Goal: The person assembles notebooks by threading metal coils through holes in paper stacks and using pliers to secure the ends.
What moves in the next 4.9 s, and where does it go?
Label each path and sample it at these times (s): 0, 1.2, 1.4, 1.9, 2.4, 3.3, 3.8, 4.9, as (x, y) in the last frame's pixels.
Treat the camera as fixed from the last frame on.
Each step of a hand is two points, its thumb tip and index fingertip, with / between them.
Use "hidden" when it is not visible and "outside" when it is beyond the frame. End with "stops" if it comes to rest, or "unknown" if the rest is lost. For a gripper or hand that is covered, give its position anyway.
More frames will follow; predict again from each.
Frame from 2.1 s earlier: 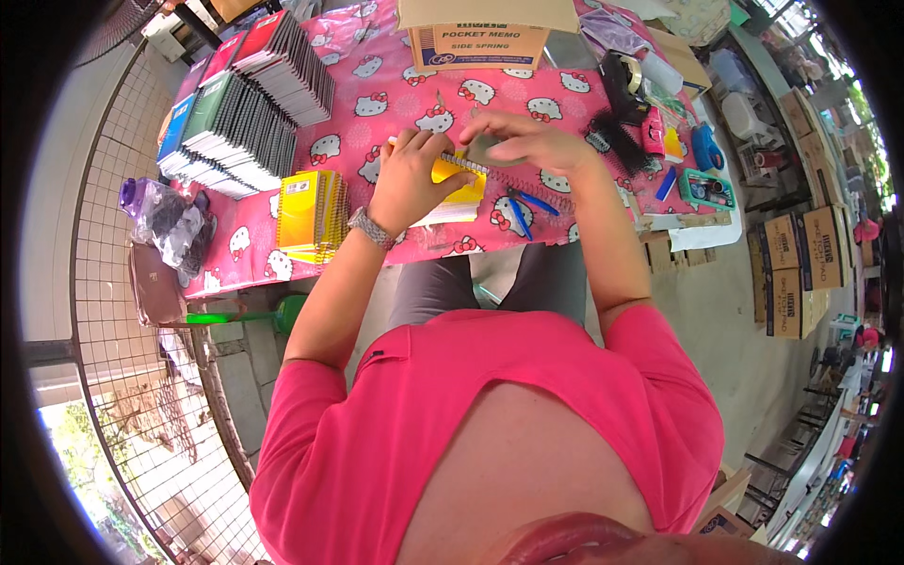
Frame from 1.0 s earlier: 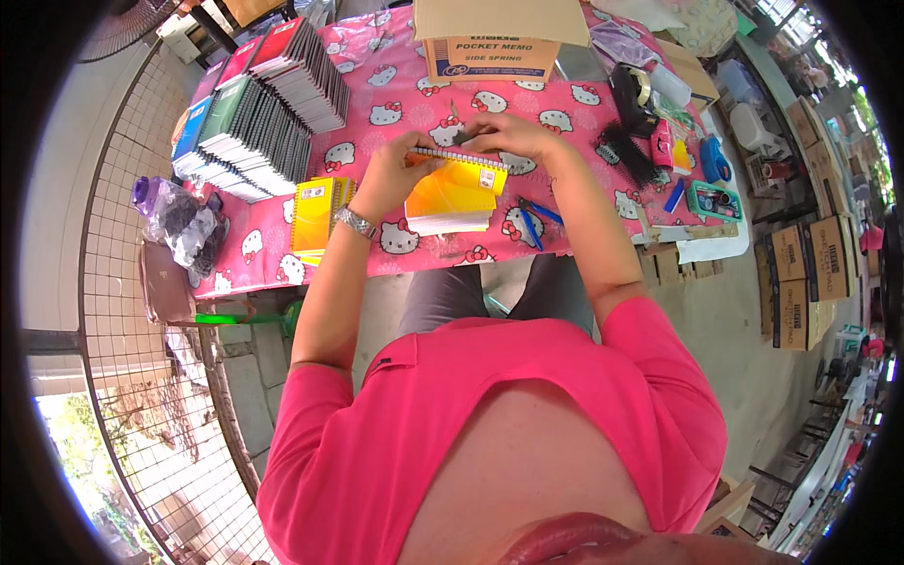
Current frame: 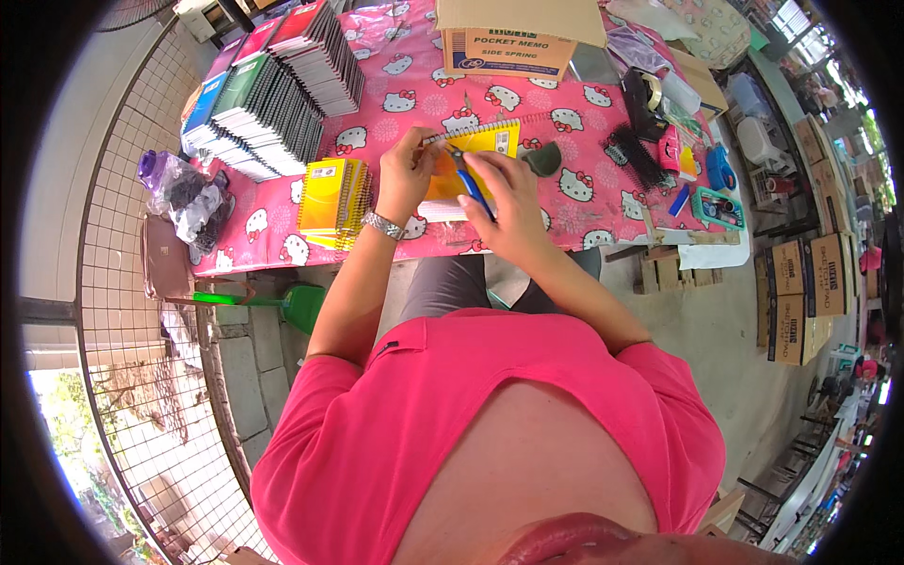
blue-handled pliers: (468, 175) (544, 196) (540, 216) stops
yellow pocket notebook: (472, 153) (339, 170) (340, 194) (328, 194) stops
yellow pocket notebook: (448, 191) (448, 191) (448, 191) (478, 162) (472, 158) (476, 159) (500, 159) (504, 178)
black spiral coil: (483, 127) (350, 151) (349, 168) (349, 198) stops
black spiral coil: hidden hidden hidden (622, 157) (535, 151) (521, 153) (520, 164) (555, 185)
left hand: (442, 143)/(437, 138) (327, 130)/(324, 122) (335, 163)/(329, 140) (466, 209)/(473, 192) (477, 153)/(471, 136) (481, 172)/(484, 150) (473, 169)/(468, 152) (483, 180)/(467, 156)
right hand: (467, 202)/(472, 157) (536, 208)/(547, 181) (578, 169)/(587, 158) (614, 159)/(616, 149) (520, 155)/(517, 139) (505, 167)/(500, 136) (526, 167)/(538, 144) (542, 162)/(498, 151)

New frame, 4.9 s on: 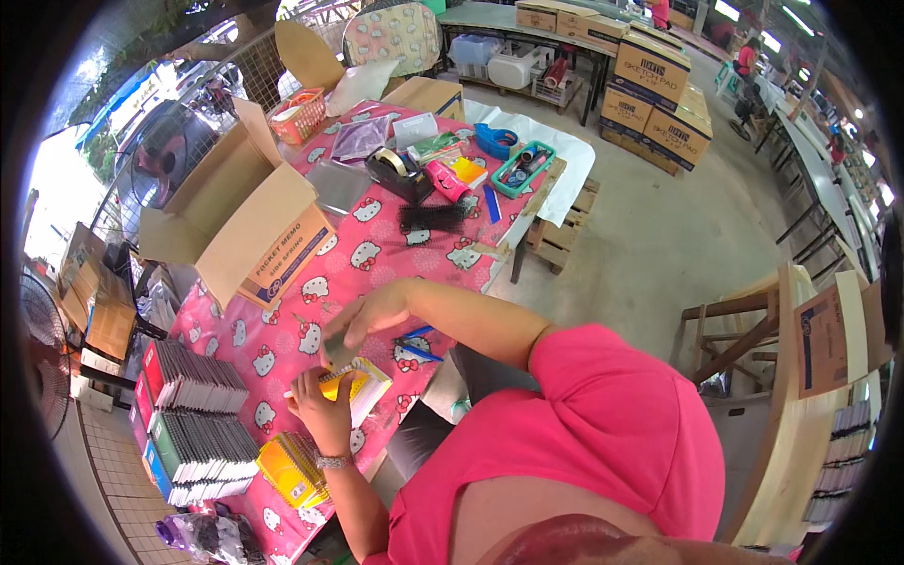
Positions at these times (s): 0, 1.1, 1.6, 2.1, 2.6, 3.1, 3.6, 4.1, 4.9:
blue-handled pliers: (412, 343) (412, 343) (438, 327) (354, 373) (325, 405) (367, 340) (413, 345) stops
dark green rubber pad: (339, 349) (314, 359) (370, 307) stops
yellow pocket notebook: (340, 384) (331, 387) (323, 367) (326, 367) (329, 357) (266, 436) (278, 474) stops
black spiral coil: (367, 356) (330, 367) (306, 352) (312, 351) (314, 349) (247, 441) (269, 485) stops
black spiral coil: hidden hidden hidden hidden hidden hidden hidden (415, 219) (352, 339)
left hand: (349, 375)/(325, 373) (315, 390)/(302, 387) (297, 390)/(298, 388) (308, 382)/(297, 379) (315, 387)/(305, 379) (265, 463)/(254, 463) (317, 415)/(304, 407) (335, 392)/(332, 381) (336, 368)/(327, 361)
right hand: (349, 347)/(327, 363) (320, 365)/(311, 362) (408, 362)/(392, 337) (370, 370)/(353, 343) (345, 397)/(319, 378) (375, 348)/(364, 323) (420, 245)/(417, 234) (421, 235)/(410, 224) (355, 350)/(345, 347)

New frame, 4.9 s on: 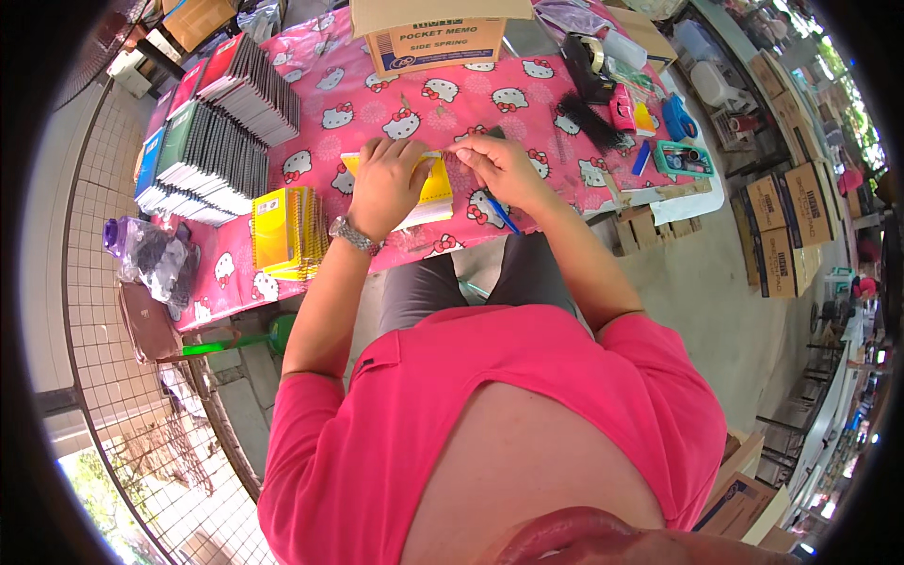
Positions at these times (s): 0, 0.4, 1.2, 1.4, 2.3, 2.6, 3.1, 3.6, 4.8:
blue-handled pliers: (496, 206) (496, 206) (496, 206) (496, 206) (496, 206) (496, 206) (496, 206) (496, 208) (505, 169)
dark green rubber pad: (493, 136) (493, 136) (453, 157) (470, 154) (452, 133) (426, 135) (457, 122) (495, 151) (495, 151)
yellow pocket notebook: (401, 172) (401, 175) (404, 180) (410, 176) (413, 179) (415, 177) (432, 158) (427, 154) (278, 190)
black spiral coil: (466, 151) (457, 158) (467, 176) (472, 177) (466, 168) (455, 159) (449, 145) (428, 137) (289, 179)
left hand: (428, 164)/(425, 151) (429, 177)/(426, 159) (433, 186)/(418, 166) (440, 187)/(423, 164) (411, 173)/(404, 156) (404, 165)/(395, 150) (408, 154)/(401, 142) (395, 155)/(381, 137) (268, 164)/(271, 152)
right hand: (459, 162)/(451, 153) (449, 174)/(439, 144) (468, 159)/(439, 153) (468, 168)/(441, 154) (456, 149)/(419, 139) (438, 145)/(409, 137) (446, 135)/(436, 121) (497, 222)/(502, 196) (499, 182)/(507, 155)

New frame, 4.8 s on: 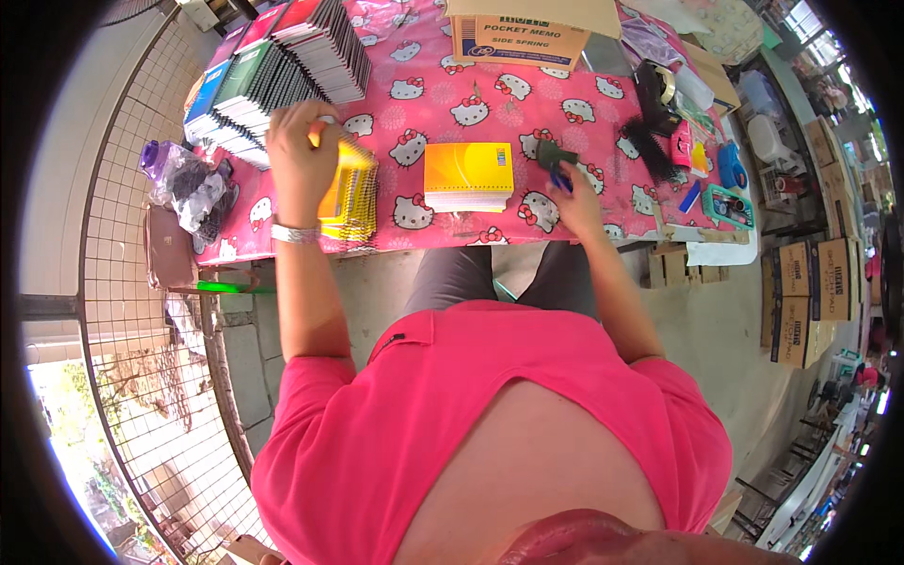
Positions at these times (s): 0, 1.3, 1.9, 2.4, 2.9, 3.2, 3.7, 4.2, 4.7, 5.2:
blue-handled pliers: (558, 175) (553, 212) stops
dark green rubber pad: (554, 155) (554, 155) (554, 155) (554, 155) (554, 155) (554, 155) (554, 155) (530, 149) (546, 151) (520, 154)
yellow pocket notebook: (333, 153) (328, 185) stops
black spiral coil: (349, 143) (350, 184) stops
black spiral coil: hidden (530, 153) (525, 155) (520, 163) (509, 162) (487, 155) (496, 161) (494, 181) (529, 185) (518, 178)
left hand: (327, 125)/(333, 113) (485, 158)/(481, 145) (489, 157)/(484, 149) (482, 166)/(481, 145) (488, 170)/(486, 154) (479, 164)/(476, 148) (477, 168)/(476, 156) (465, 169)/(467, 160) (493, 175)/(478, 153) (485, 179)/(468, 155)
right hand: (548, 186)/(559, 162) (528, 161)/(522, 147) (529, 168)/(516, 154) (507, 171)/(504, 146) (515, 183)/(505, 155) (490, 176)/(494, 159) (499, 174)/(490, 143) (510, 157)/(534, 132) (538, 144)/(520, 152) (513, 149)/(493, 149)

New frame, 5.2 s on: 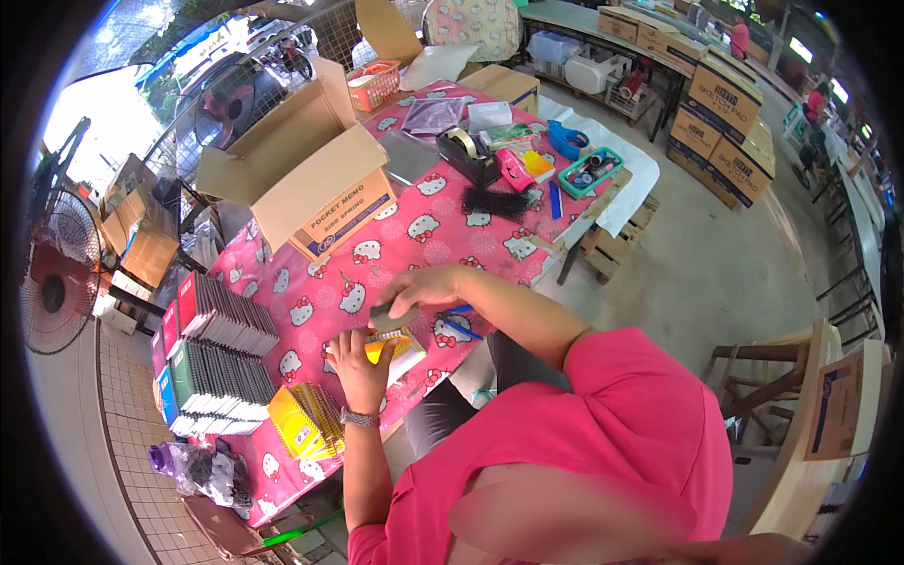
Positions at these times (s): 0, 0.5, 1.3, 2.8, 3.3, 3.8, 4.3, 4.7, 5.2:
dark green rubber pad: (390, 315) (428, 268) hidden (427, 263) (393, 296) (393, 298) (409, 298) stops
yellow pocket notebook: (374, 349) (373, 345) (373, 335) (382, 325) (378, 337) (378, 333) (380, 331) (373, 336) (379, 331)
black spiral coil: (410, 326) (387, 324) (384, 314) (417, 303) (412, 313) (411, 312) (418, 294) (381, 317) (403, 300)
left hand: (392, 342)/(367, 335) (374, 336)/(362, 329) stops
right hand: (387, 311)/(379, 318) (388, 332)/(394, 318) (383, 321)/(379, 311) (430, 279)/(422, 267) (393, 296)/(368, 301) (397, 299)/(373, 304) (379, 309)/(372, 296) (374, 325)/(373, 315) (370, 308)/(371, 308)

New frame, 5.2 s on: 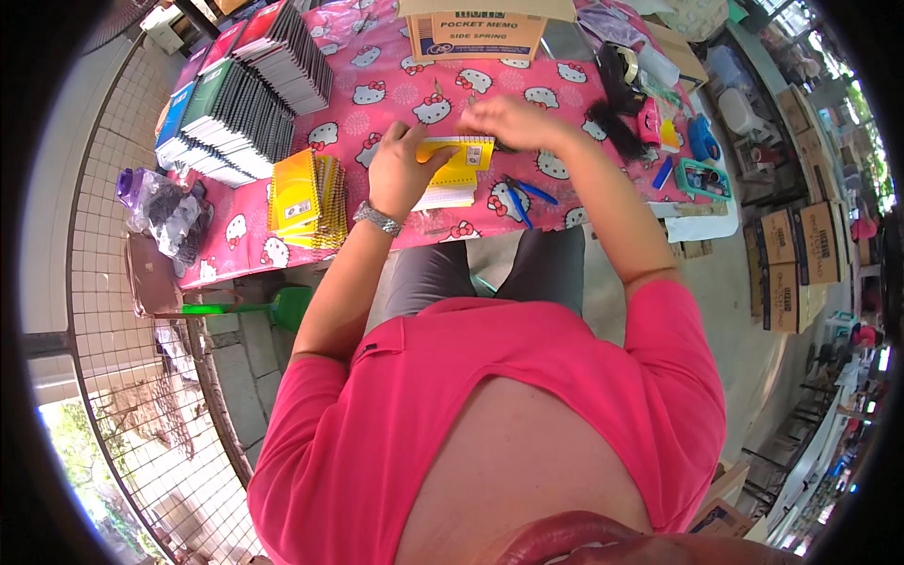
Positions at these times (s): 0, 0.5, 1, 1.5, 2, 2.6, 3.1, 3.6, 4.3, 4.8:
blue-handled pliers: (518, 194) (518, 194) (518, 194) (518, 194) (518, 194) (518, 194) (518, 194) (518, 194) (432, 165) (431, 162)
dark green rubber pad: (506, 144) (496, 117) (482, 129) (497, 106) (476, 121) (469, 139) (461, 119) (499, 138) stops
yellow pocket notebook: (452, 153) (449, 160) (450, 159) (453, 155) (451, 159) (453, 165) (452, 164) (442, 132) (449, 137) (446, 140)
black spiral coil: (497, 141) (520, 173) (504, 162) (510, 153) (496, 165) (493, 166) (475, 158) (446, 108) (452, 112) (453, 114)
left hand: (450, 153)/(423, 141) (445, 159)/(423, 139) (444, 154)/(422, 138) (448, 151)/(424, 138) (451, 158)/(431, 142) (452, 165)/(433, 149) (448, 158)/(423, 131) (421, 135)/(407, 137) (415, 135)/(407, 126) (408, 133)/(404, 130)
right hand: (463, 126)/(456, 128) (497, 109)/(467, 102) (489, 129)/(457, 121) (511, 94)/(499, 93) (478, 129)/(457, 112) (463, 137)/(451, 134) (473, 97)/(442, 106) (505, 166)/(536, 134) (437, 188)/(444, 138) (437, 185)/(441, 138)

